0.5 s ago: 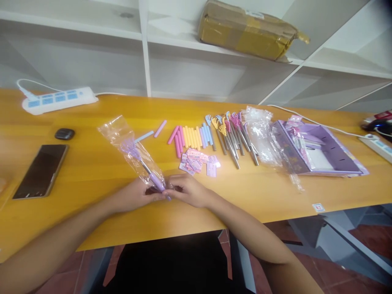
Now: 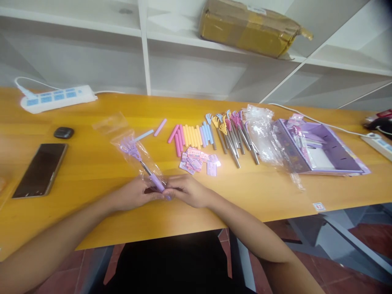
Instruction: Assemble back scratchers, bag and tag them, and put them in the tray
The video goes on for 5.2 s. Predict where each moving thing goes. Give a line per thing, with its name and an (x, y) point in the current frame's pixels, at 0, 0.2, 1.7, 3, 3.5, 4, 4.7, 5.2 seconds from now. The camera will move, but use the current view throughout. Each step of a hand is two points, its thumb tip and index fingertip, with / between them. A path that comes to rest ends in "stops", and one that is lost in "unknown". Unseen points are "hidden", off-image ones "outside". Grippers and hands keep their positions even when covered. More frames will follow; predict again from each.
purple back scratcher in clear bag: (140, 160) (141, 160) (170, 173) (165, 211) (164, 214) (164, 214) (164, 220) (162, 221)
left hand: (166, 196)/(169, 198) (165, 199)/(169, 201) (167, 210)/(167, 210) (152, 164)/(149, 165) (148, 160)/(148, 161) (146, 163)/(150, 166) (152, 168)/(152, 165) (149, 167)/(150, 168)
right hand: (164, 195)/(168, 201) (165, 196)/(168, 204) (169, 176)/(170, 178) (187, 160)/(184, 161) (187, 162)/(187, 152) (193, 156)/(193, 150) (191, 159)/(194, 155) (189, 162)/(193, 157)

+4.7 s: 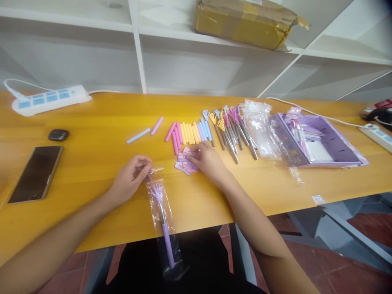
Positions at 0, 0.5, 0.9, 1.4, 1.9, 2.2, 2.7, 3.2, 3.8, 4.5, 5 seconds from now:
pink paper tag: hidden (189, 155) (188, 158) (191, 148) (168, 166) (166, 168) (165, 175) (164, 178) (166, 179) (163, 179) (162, 178)
left hand: (149, 168)/(150, 164) (146, 167)/(148, 168) (152, 169)/(155, 169) (153, 170)/(159, 169) (148, 169)/(163, 165) (146, 168)/(162, 165) (148, 169)/(167, 167) (146, 167)/(164, 162) (149, 172)/(167, 165) (162, 187)/(167, 176) (160, 182)/(165, 176)
right hand: (189, 157)/(192, 152) (188, 160)/(191, 155) (186, 164)/(190, 157) (194, 146)/(196, 157) (174, 166)/(176, 166) (172, 169)/(174, 167) (173, 171)/(168, 171) (174, 174)/(166, 176) (173, 169)/(172, 168) (171, 178)/(170, 179) (171, 182)/(172, 185)

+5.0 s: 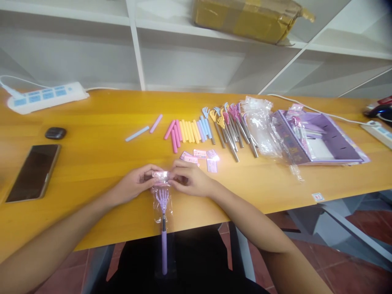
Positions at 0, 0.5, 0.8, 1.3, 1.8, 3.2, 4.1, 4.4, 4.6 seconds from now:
purple back scratcher in clear bag: (164, 221) (164, 222) (164, 221) (162, 225) (160, 228) hidden hidden hidden hidden
pink paper tag: (161, 176) (163, 177) (163, 175) (162, 183) (156, 183) hidden hidden hidden hidden
left hand: (159, 180)/(164, 174) (162, 182)/(164, 175) (161, 181)/(163, 175) (159, 186)/(161, 182) (156, 204)/(162, 181) (151, 169)/(160, 168) (152, 173)/(157, 178) (148, 168)/(151, 173) (129, 149)/(133, 147)
right hand: (170, 181)/(171, 184) (163, 182)/(160, 165) (166, 180)/(160, 164) (174, 187)/(161, 174) (166, 246)/(167, 234) (306, 138)/(308, 135) (226, 108)/(223, 112) unknown

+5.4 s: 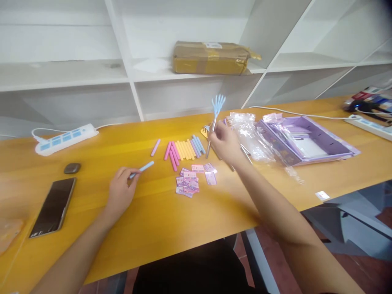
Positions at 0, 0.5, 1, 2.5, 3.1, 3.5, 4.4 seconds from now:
light blue handle sleeve: (143, 169) (158, 176) (160, 179) (165, 186) (164, 186) (163, 186) (165, 189)
telescopic metal rod with blue claw: (213, 127) (199, 156) (197, 162) (196, 163) (195, 162) (194, 165) (192, 170)
left hand: (138, 174)/(140, 174) (149, 178)/(149, 179) (151, 181)/(148, 183) (159, 193)/(162, 187) (159, 192)/(162, 187) (158, 191)/(162, 186) (161, 193)/(166, 192)
right hand: (209, 135)/(211, 138) (198, 153)/(197, 158) (194, 161)/(192, 163) (194, 161)/(192, 164) (192, 162)/(189, 165) (192, 165)/(187, 168) (182, 176)/(177, 182)

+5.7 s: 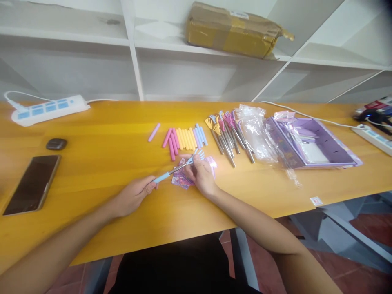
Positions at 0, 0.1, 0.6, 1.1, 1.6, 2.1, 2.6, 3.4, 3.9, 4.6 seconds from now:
light blue handle sleeve: (160, 178) (160, 178) (160, 181) (154, 147) (135, 119) (144, 114) (140, 112) (28, 82) (36, 81) (48, 85)
telescopic metal rod with blue claw: (186, 163) (186, 164) (184, 167) (187, 127) (195, 109) (187, 108) (183, 105) (182, 82) (193, 86) (189, 89)
left hand: (156, 183)/(154, 192) (157, 183)/(154, 192) (155, 183)/(156, 193) (156, 155)/(151, 162) (128, 125)/(134, 132) (141, 113)/(132, 128) (135, 105)/(129, 125) (36, 89)/(29, 100) (32, 91)/(23, 98) (43, 94)/(47, 109)
right hand: (194, 154)/(178, 159) (194, 156)/(177, 160) (189, 159)/(171, 167) (197, 129)/(185, 153) (215, 107)/(201, 101) (212, 96)/(192, 94) (207, 101)/(194, 108) (308, 62)/(300, 75) (318, 69)/(315, 71) (299, 75)/(296, 78)

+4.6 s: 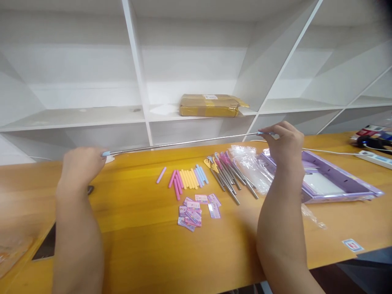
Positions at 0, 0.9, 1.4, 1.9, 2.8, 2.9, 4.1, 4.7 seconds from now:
light blue handle sleeve: (105, 154) (148, 157) (157, 164) (158, 165) (90, 150) (91, 148) (97, 151) (159, 166)
telescopic metal rod with blue claw: (187, 142) (177, 151) (172, 161) (172, 162) (178, 139) (177, 138) (178, 141) (171, 164)
left hand: (102, 158)/(101, 166) (137, 162)/(141, 166) (152, 166)/(150, 173) (153, 166)/(151, 173) (85, 151)/(88, 154) (89, 152)/(89, 155) (94, 154)/(96, 160) (157, 169)/(155, 174)
right hand: (258, 131)/(258, 132) (195, 146)/(195, 149) (180, 156)/(179, 162) (179, 157)/(179, 163) (256, 128)/(256, 133) (255, 129)/(257, 133) (247, 131)/(247, 134) (178, 160)/(178, 167)

